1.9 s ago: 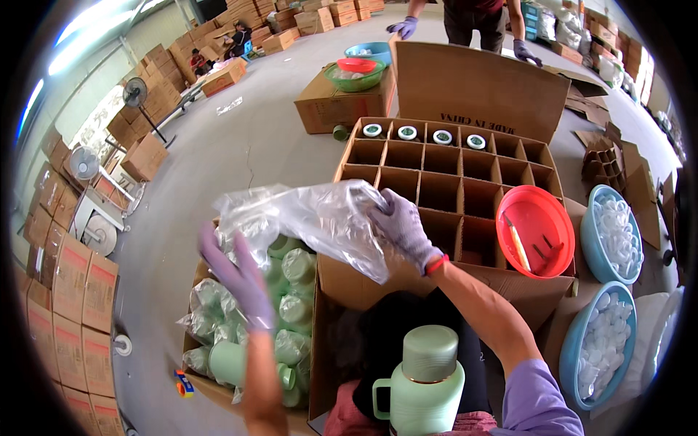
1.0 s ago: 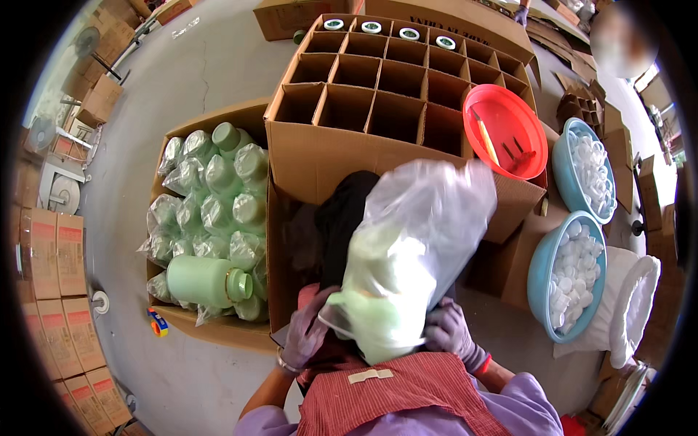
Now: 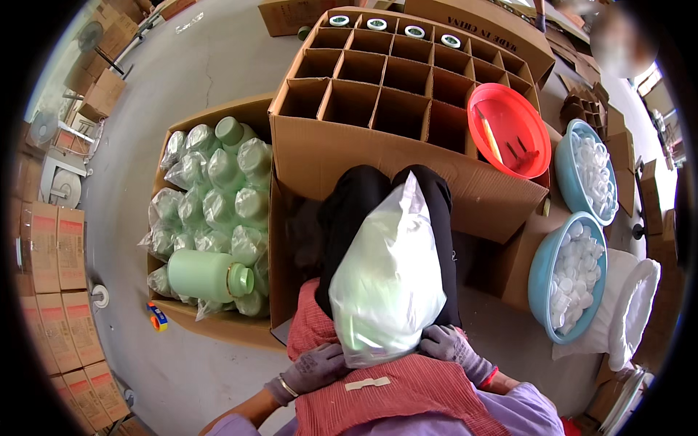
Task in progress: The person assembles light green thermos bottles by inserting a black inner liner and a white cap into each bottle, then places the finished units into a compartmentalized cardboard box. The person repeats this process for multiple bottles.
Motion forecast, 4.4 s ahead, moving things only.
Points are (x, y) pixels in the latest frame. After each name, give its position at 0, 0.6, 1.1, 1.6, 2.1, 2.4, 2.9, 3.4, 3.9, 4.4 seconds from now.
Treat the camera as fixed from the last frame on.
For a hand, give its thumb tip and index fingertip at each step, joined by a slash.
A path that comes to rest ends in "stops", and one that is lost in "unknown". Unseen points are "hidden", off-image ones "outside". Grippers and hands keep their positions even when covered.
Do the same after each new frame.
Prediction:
light green thermos bottle: (387, 286) (319, 281) (236, 122) (254, 123) stops
clear plastic bag: (389, 272) (304, 281) (229, 119) (253, 117) stops
light green thermos bottle: (233, 134) (233, 134) (233, 134) (233, 134) (233, 142) (199, 96) (379, 266) (398, 276) (400, 291) (407, 302)
light green cup lid: (228, 129) (228, 129) (228, 129) (228, 129) (226, 135) (171, 78) (363, 199) (417, 211) (525, 108) (528, 119)
knife with cream handle: (490, 137) (490, 137) (490, 137) (490, 137) (490, 137) (490, 137) (490, 137) (490, 137) (490, 137) (495, 118)
left hand: (348, 366)/(348, 345) (293, 321)/(297, 301) (258, 141)/(258, 140) (228, 137)/(232, 139) (227, 163)/(223, 161) (173, 125)/(169, 113) (365, 183)/(391, 173) (390, 223)/(382, 182) (400, 250)/(381, 215) (392, 292)/(397, 241)
right hand: (423, 352)/(424, 344) (406, 313)/(402, 314) (299, 133)/(289, 110) (301, 140)/(289, 115) (300, 147)/(290, 120) (293, 111)/(288, 75) (361, 249)/(359, 187) (407, 247)/(416, 195) (514, 117)/(523, 102) (488, 121)/(493, 113)

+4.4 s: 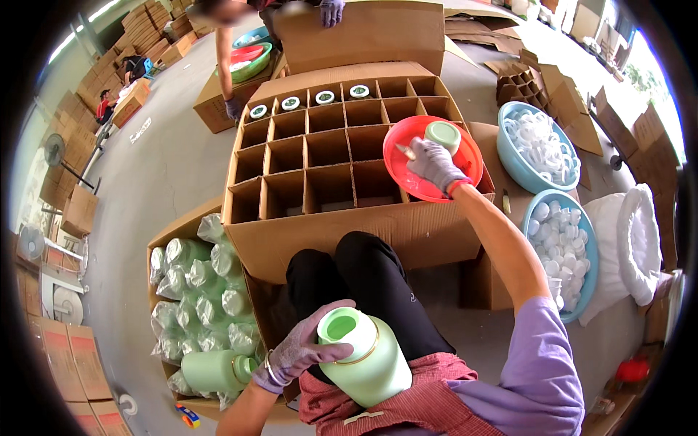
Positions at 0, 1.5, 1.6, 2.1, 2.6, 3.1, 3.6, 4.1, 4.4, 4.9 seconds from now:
light green thermos bottle: (364, 359) (275, 256) (275, 254) (286, 244) (298, 237) (298, 237) (339, 257) (353, 336) stops
knife with cream handle: (412, 155) (382, 342) (381, 344) (370, 344) (384, 349) (405, 247) (415, 173) stops
round green thermos base with black center: hidden hidden hidden hidden hidden hidden hidden (338, 315) (338, 315) (277, 239)
left hand: (350, 354)/(348, 308) (344, 309)/(308, 274) (338, 303)/(306, 273) (332, 299)/(294, 269) (341, 286)/(312, 262) (342, 277)/(295, 246) (294, 339)/(296, 312) (264, 310)/(284, 294) (284, 351)/(287, 313) (259, 268)/(275, 245)
right hand: (411, 157)/(414, 147) (337, 320)/(331, 340) (337, 319)/(326, 335) (339, 305)/(330, 325) (336, 305)/(344, 321) (381, 274)/(391, 274) (355, 208)/(354, 186) (381, 298)/(375, 279) (392, 304)/(384, 265) (303, 266)/(276, 234)

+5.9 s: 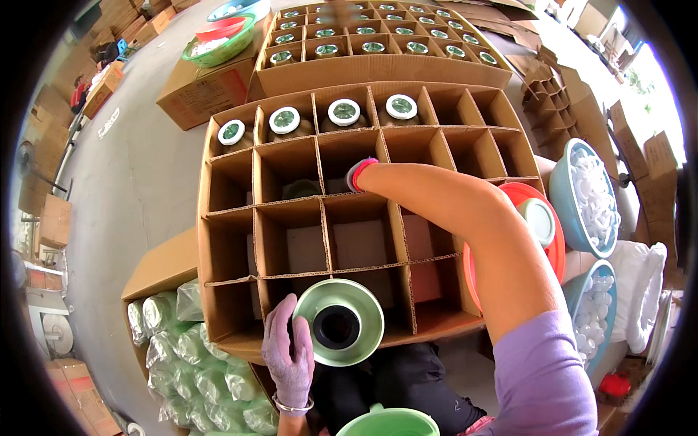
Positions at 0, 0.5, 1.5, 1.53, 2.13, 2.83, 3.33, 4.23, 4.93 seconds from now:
light green thermos bottle: (389, 425) (389, 425) (389, 425) (389, 425) (389, 425) (389, 425) (389, 425) outside outside
light green cup lid: (302, 191) (302, 191) (486, 203) (492, 215) (497, 247) stops
silver glass thermos liner: (401, 111) (401, 111) (401, 111) (401, 111) (398, 109) outside outside outside outside
left hand: (301, 320)/(292, 299) (303, 320)/(296, 296) (300, 311)/(295, 290) (300, 310)/(296, 290) (288, 311)/(287, 295) (248, 412)/(312, 358) outside/(307, 417) outside/(334, 433) outside/(323, 429)
right hand: (350, 188)/(355, 182) (350, 103)/(353, 103) (493, 192)/(501, 190) (510, 216)/(518, 213) (389, 97)/(390, 85) outside outside/(458, 416) outside outside

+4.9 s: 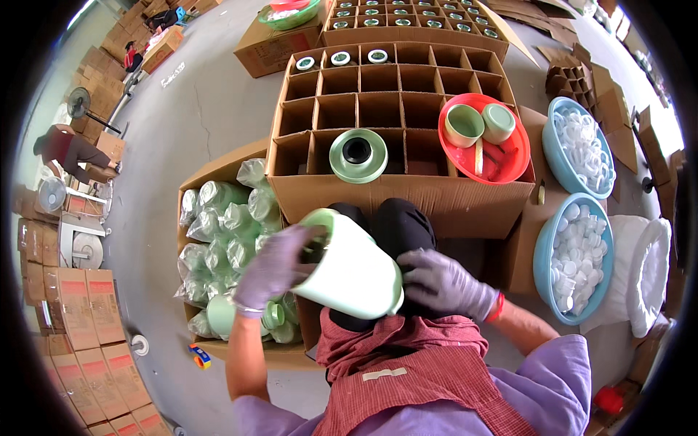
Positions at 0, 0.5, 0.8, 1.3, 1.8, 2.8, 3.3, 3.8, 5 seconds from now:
light green thermos bottle: (347, 267) (379, 296) (379, 296) (379, 296) (381, 299) (426, 306) (379, 271) (390, 232) (336, 264)
round green thermos base with black center: (358, 155) (333, 158) (349, 184) (340, 192) (374, 258) (468, 281) (439, 243) (454, 229) (355, 246)
silver glass thermos liner: (355, 290) (370, 279) (370, 279) (370, 279) hidden hidden hidden hidden hidden
red pronged wrench: (496, 161) (496, 161) (496, 161) (496, 161) (496, 161) (496, 161) (496, 161) (496, 161) (478, 170)
left hand: (331, 266)/(323, 230) (298, 199)/(294, 187) (370, 221)/(347, 169) (367, 229)/(332, 178) (376, 283)/(378, 253) (401, 282)/(407, 283) (347, 245)/(360, 231) (378, 240)/(386, 226) (306, 243)/(310, 242)
right hand: (411, 296)/(404, 274) (351, 171)/(323, 155) (353, 197)/(339, 172) (350, 192)/(342, 176) (377, 232)/(367, 220) (460, 291)/(459, 249) (450, 252)/(428, 190) (437, 184)/(415, 181) (477, 179)/(475, 169)

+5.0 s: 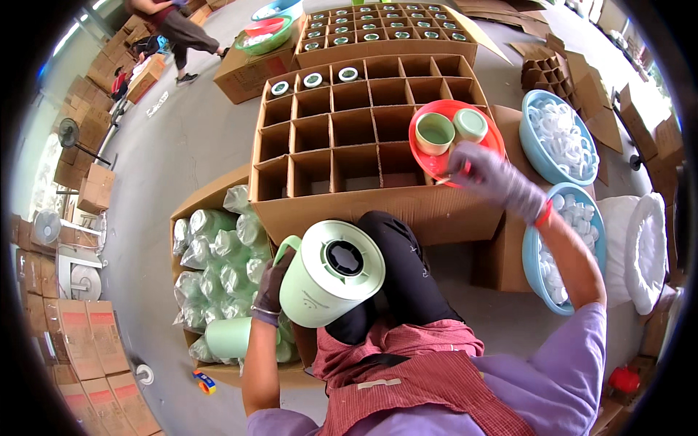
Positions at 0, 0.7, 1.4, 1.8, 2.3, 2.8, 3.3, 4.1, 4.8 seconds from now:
light green thermos bottle: (327, 277) (374, 291) (374, 301) (333, 228) (322, 220) (306, 204) (312, 225) (304, 209) (365, 274)
round green thermos base with black center: (344, 258) (394, 248) (371, 271) (278, 216) (257, 219) (255, 223) (253, 226) (246, 215) (356, 311)
light green cup lid: (434, 133) (434, 133) (434, 133) (434, 133) (434, 133) (440, 133) (406, 210) (377, 207) (375, 243)
red pronged wrench: (455, 175) (397, 219) (487, 169) stops
white stopper cap: hidden hidden hidden hidden (412, 214) (363, 185) (385, 221) hidden hidden
left hand: (296, 258)/(301, 257) (326, 289)/(326, 278) (336, 307)/(346, 277) (312, 269)/(316, 264) (319, 268)/(321, 263) (302, 251)/(307, 234) (298, 265)/(309, 256) (298, 258)/(302, 242) (306, 278)/(300, 239)
right hand: (455, 185)/(453, 175) (386, 233)/(397, 227) (547, 191)/(553, 179) (558, 209)/(564, 194) (410, 214)/(416, 205) (444, 154)/(450, 146) (414, 237)/(412, 202) (383, 180)/(370, 171) (363, 175)/(351, 198)

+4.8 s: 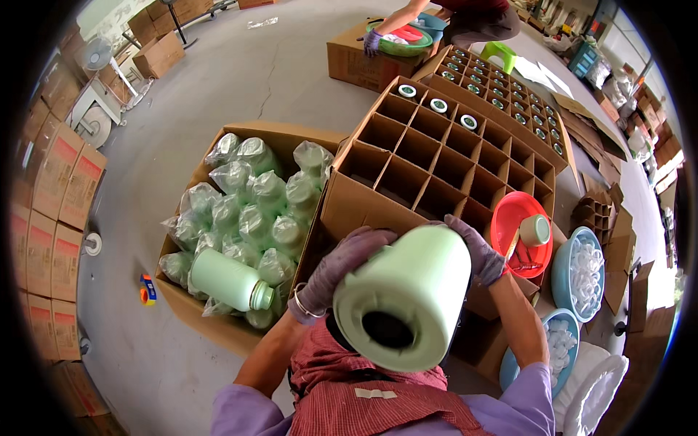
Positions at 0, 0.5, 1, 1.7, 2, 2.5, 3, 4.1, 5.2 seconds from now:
light green thermos bottle: (406, 296) (400, 328) (396, 327) (398, 325) (398, 325) (398, 325) (398, 325) (272, 202) (284, 179)
light green cup lid: (431, 275) (414, 291) (411, 281) (413, 286) (413, 286) (413, 286) (413, 286) (215, 199) (283, 175)
clear plastic bag: (257, 155) (257, 155) (257, 155) (254, 161) (254, 121) (306, 150) (381, 229) (267, 203) (282, 174)
left hand: (372, 275)/(384, 236) (330, 318)/(346, 303) (311, 203)/(310, 194) (258, 168)/(252, 166) (227, 115)/(235, 109) (256, 132)/(226, 111) (368, 276)/(370, 265) (264, 237)/(270, 223) (242, 175)/(240, 176)
right hand: (448, 213)/(425, 225) (430, 296)/(425, 276) (403, 288)/(401, 262) (430, 247)/(427, 233) (415, 228)/(412, 211) (366, 158)/(373, 156) (451, 289)/(453, 281) (341, 191)/(337, 176) (335, 200)/(327, 177)

